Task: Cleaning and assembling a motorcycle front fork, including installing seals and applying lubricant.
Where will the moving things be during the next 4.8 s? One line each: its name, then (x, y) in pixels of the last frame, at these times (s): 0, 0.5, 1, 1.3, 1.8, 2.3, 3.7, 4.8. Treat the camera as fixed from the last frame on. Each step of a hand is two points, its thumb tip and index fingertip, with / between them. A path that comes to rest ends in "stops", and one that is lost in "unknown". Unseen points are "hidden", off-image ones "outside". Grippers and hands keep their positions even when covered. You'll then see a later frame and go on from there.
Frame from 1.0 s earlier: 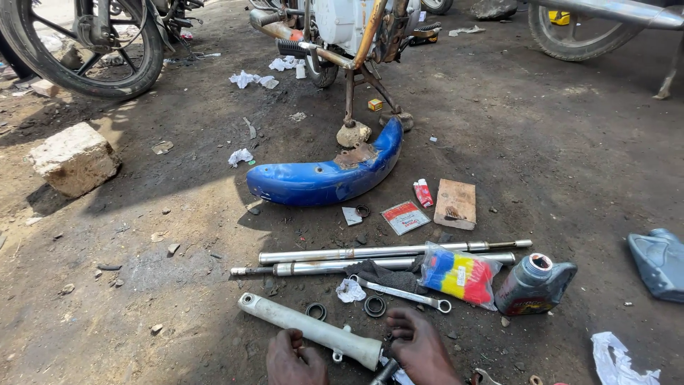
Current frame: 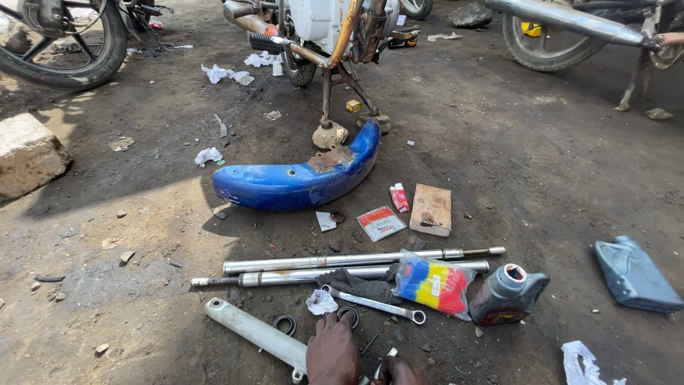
black rubber fork seal: hidden hidden hidden hidden (393, 336) (387, 322) (426, 251) (397, 378)
black rubber fork seal: (348, 317) (334, 333) (327, 337) (321, 341) (311, 347) stops
left hand: (341, 340)/(352, 324) (329, 345)/(331, 332) (351, 341)/(348, 332) (344, 350)/(341, 340) unknown
right hand: (379, 381)/(384, 382) (397, 366)/(403, 365) outside (430, 381)/(460, 379) (395, 338)/(399, 351) (385, 325)/(399, 329) (424, 258)/(439, 258) (561, 359)/(593, 347)

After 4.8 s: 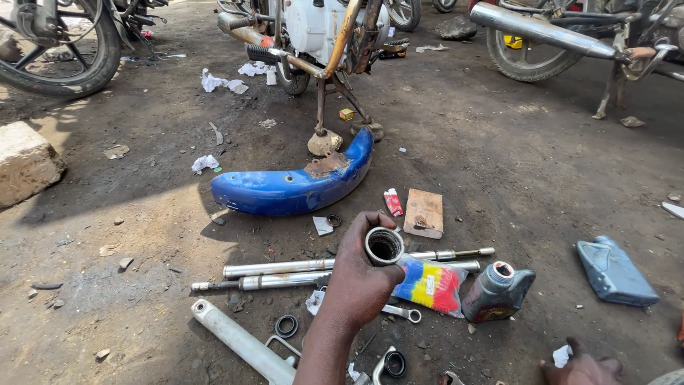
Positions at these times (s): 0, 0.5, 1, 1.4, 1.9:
fork lower leg with open metal bore: (384, 247) (383, 266) (400, 291) (405, 281) (390, 252)
white tissue paper: (563, 356) (581, 377) (564, 255) (419, 288) (382, 228)
left hand: (398, 274)/(393, 232) (391, 289)/(398, 257) (387, 320)/(411, 278) (408, 298)/(419, 269) (389, 267)/(403, 237)
right hand: (544, 353)/(573, 342) (559, 371)/(560, 368) (565, 266)/(595, 263) (430, 292)/(428, 289) (425, 278)/(394, 254)

